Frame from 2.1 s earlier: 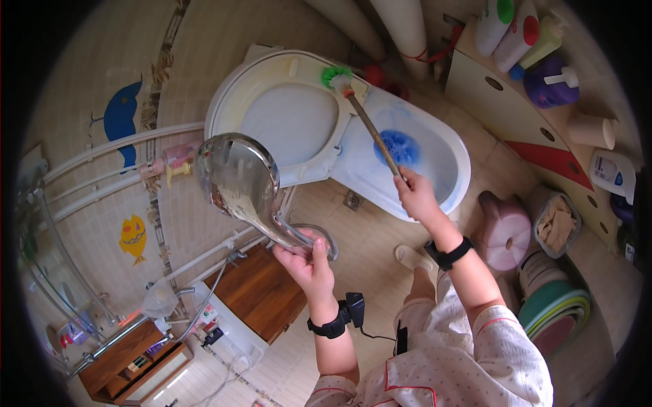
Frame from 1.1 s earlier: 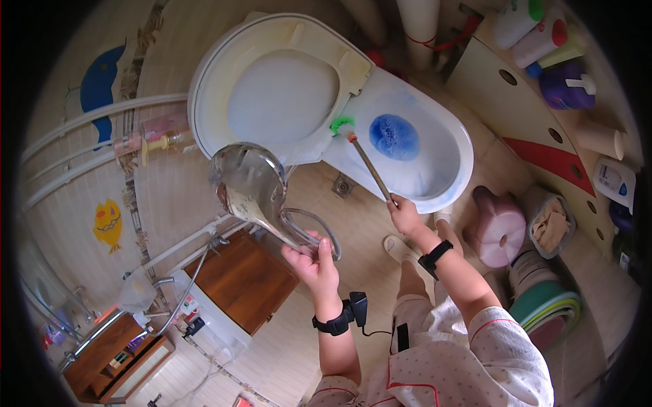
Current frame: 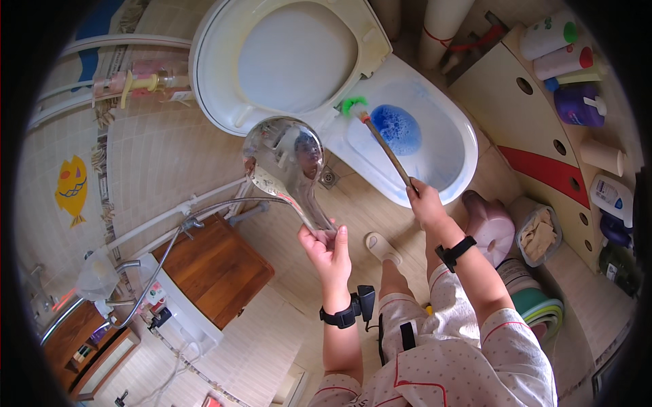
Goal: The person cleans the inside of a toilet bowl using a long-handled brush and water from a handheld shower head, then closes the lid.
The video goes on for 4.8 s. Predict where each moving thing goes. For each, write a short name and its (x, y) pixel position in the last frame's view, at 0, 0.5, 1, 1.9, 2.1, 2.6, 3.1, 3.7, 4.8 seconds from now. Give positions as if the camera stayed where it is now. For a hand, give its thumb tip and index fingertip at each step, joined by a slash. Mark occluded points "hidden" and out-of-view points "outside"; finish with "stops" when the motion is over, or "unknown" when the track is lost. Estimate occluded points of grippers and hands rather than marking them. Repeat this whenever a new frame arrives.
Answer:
chrome handheld shower head: (290, 173) (287, 178) (299, 144) (338, 114) (334, 130) (371, 122) (380, 129) (359, 132) (360, 137)
long-handled green toilet brush: (385, 144) (390, 150) (387, 163) (444, 124) (444, 112) (471, 131) (448, 121) (461, 135) (445, 137)
left hand: (343, 228)/(317, 220) (339, 228)/(313, 221) (355, 208)/(327, 198) (389, 188)/(357, 174) (384, 197)/(353, 183) (404, 200)/(378, 184) (408, 208)/(386, 192) (393, 206)/(371, 192) (380, 211)/(365, 196)
right hand: (410, 187)/(410, 185) (414, 196)/(414, 193) (415, 208)/(416, 202) (457, 176)/(459, 169) (456, 159)/(458, 154) (485, 186)/(487, 179) (473, 176)/(473, 167) (487, 189)/(485, 182) (465, 194)/(466, 182)

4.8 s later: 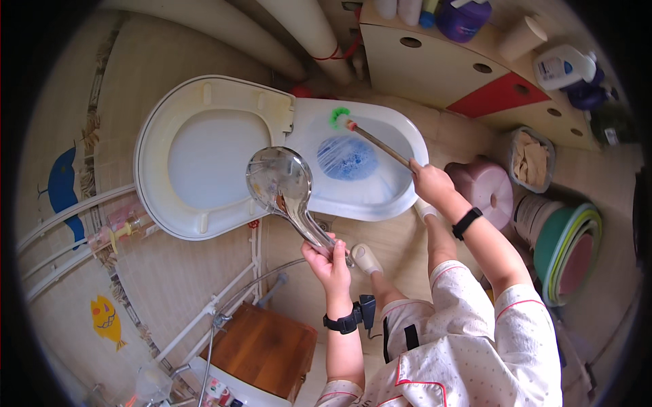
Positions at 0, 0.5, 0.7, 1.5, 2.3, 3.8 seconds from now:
chrome handheld shower head: (287, 193) (287, 231) (303, 241) (354, 219) (340, 228) (320, 237)
long-handled green toilet brush: (375, 140) (424, 205) (434, 212) (456, 209) (444, 212) (418, 241)
left hand: (337, 242)/(320, 237) (321, 281)/(307, 271) (330, 292)/(316, 282) (375, 270)/(362, 260) (363, 276)/(350, 267) (346, 285)/(333, 274)
right hand: (422, 177)/(418, 165) (443, 248)/(447, 236) (446, 264)/(450, 251) (462, 260)/(464, 250) (451, 258)/(456, 247) (429, 286)/(433, 279)

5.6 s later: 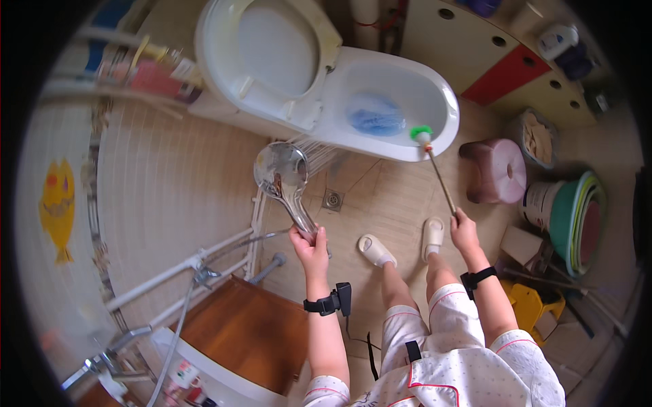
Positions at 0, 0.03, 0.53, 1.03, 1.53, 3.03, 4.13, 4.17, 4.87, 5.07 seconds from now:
chrome handheld shower head: (286, 182) (286, 189) (319, 224) (333, 258) (359, 246) (389, 234) (369, 246) (369, 245) (345, 214) (354, 203)
long-handled green toilet brush: (438, 175) (439, 172) (436, 170) (437, 168) (437, 169) (436, 166) (438, 168) (438, 168) (452, 164) (453, 162)
left hand: (322, 229)/(304, 222) (324, 231)/(306, 225) (359, 253)/(345, 252) (376, 274)/(364, 269) (390, 276)/(379, 269) (393, 271)/(384, 268) (389, 279)/(375, 275) (390, 278)/(375, 274) (403, 245)/(387, 233) (408, 239)/(393, 227)
right hand: (453, 217)/(456, 208) (455, 216)/(458, 207) (461, 208)/(463, 198) (463, 204)/(463, 197) (463, 203)/(463, 201) (462, 202)/(462, 200) (464, 206)/(465, 196) (464, 206)/(465, 196) (480, 203)/(480, 193) (482, 201)/(481, 191)

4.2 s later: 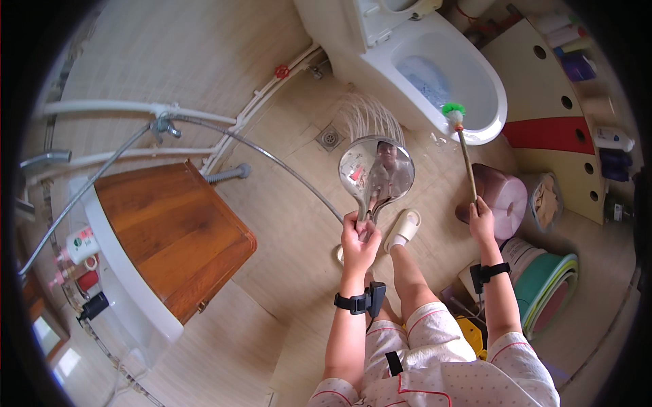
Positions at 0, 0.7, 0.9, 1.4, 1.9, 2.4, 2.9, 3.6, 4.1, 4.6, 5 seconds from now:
chrome handheld shower head: (375, 179) (386, 117) (400, 114) (406, 103) (392, 71) (410, 77) (409, 80) (419, 67) (419, 67) (406, 67) (374, 55)
long-handled green toilet brush: (467, 156) (479, 161) (482, 159) (489, 128) (486, 119) (481, 94) (448, 59) (500, 91) (490, 107) (480, 93) (479, 111)
left hand: (378, 229)/(365, 216) (429, 188)/(420, 163) (435, 187)/(428, 163) (427, 165)/(414, 156) (411, 126)/(395, 116) (421, 128)/(406, 121) (420, 129)/(405, 120) (429, 116)/(413, 108) (430, 116)/(415, 109) (434, 113)/(420, 104) (423, 104)/(405, 91)
right hand: (473, 204)/(476, 196) (488, 210)/(491, 202) (491, 209)/(493, 201) (497, 154)/(497, 146) (498, 142)/(498, 144) (488, 107)/(489, 110) (463, 82)/(462, 86) (528, 104)/(527, 105) (519, 107)/(518, 111) (511, 106)/(507, 107) (508, 123)/(507, 129)

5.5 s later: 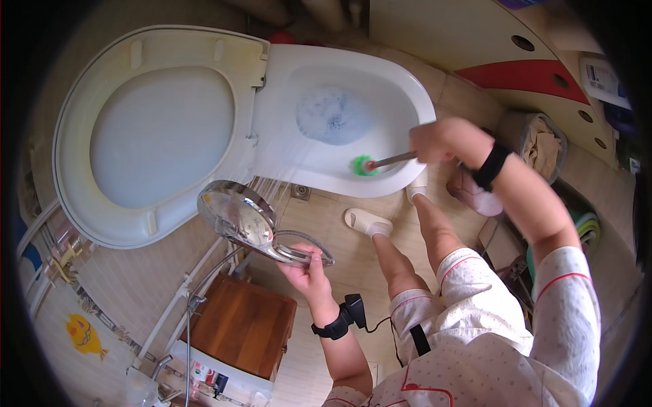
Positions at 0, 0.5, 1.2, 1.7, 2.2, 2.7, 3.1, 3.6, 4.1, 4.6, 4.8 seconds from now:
chrome handheld shower head: (249, 224) (261, 205) (318, 131) (324, 101) (302, 107) (280, 155) (257, 194) (248, 195) (261, 196) stops
long-handled green toilet brush: (389, 161) (356, 154) (401, 154) (373, 161) (391, 163) (389, 167) (364, 95) (398, 165) (335, 121) (376, 118) (344, 120)
left hand: (316, 251)/(291, 244) (316, 248)/(296, 240) (319, 181)/(309, 164) (332, 155)/(316, 138) (326, 165)/(300, 149) (319, 203)/(294, 191) (293, 234)/(274, 220) (288, 240)/(266, 223) (295, 244)/(274, 231) (299, 243)/(277, 232) (304, 243)/(282, 232)
right hand: (423, 158)/(424, 160) (401, 154)/(400, 157) (446, 154)/(441, 155) (420, 179)/(414, 172) (428, 155)/(428, 149) (422, 159)/(427, 156) (409, 104)/(414, 99) (439, 171)/(444, 177) (365, 138)/(376, 139) (419, 135)/(422, 132) (373, 132)/(375, 131)

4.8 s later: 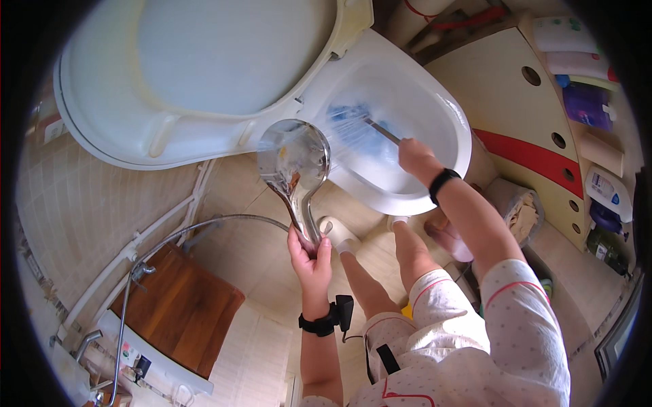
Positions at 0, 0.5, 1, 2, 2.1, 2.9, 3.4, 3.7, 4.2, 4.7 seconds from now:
chrome handheld shower head: (295, 173) (297, 179) (304, 184) (303, 197) (293, 205) (317, 227) (324, 241) (310, 249) (324, 247) (340, 243)
long-handled green toilet brush: (381, 130) (412, 147) (382, 119) (382, 132) (380, 138) (423, 157) (424, 178) (416, 183) (407, 180) (410, 183)
left hand: (324, 241)/(299, 221) (328, 245)/(300, 224) (329, 248)/(303, 230) (336, 256)/(306, 240) (337, 259)/(305, 246) (354, 267)/(335, 266) (353, 286)/(334, 279) (340, 295)/(324, 290) (345, 299)/(329, 292) (358, 294)/(337, 280)
right hand: (405, 153)/(405, 153) (454, 167)/(450, 163) (398, 135)/(397, 136) (404, 158)/(404, 159) (409, 166)/(409, 168) (461, 212)/(461, 200) (448, 233)/(445, 225) (442, 239)/(437, 232) (434, 240)/(431, 230) (433, 240)/(430, 235)

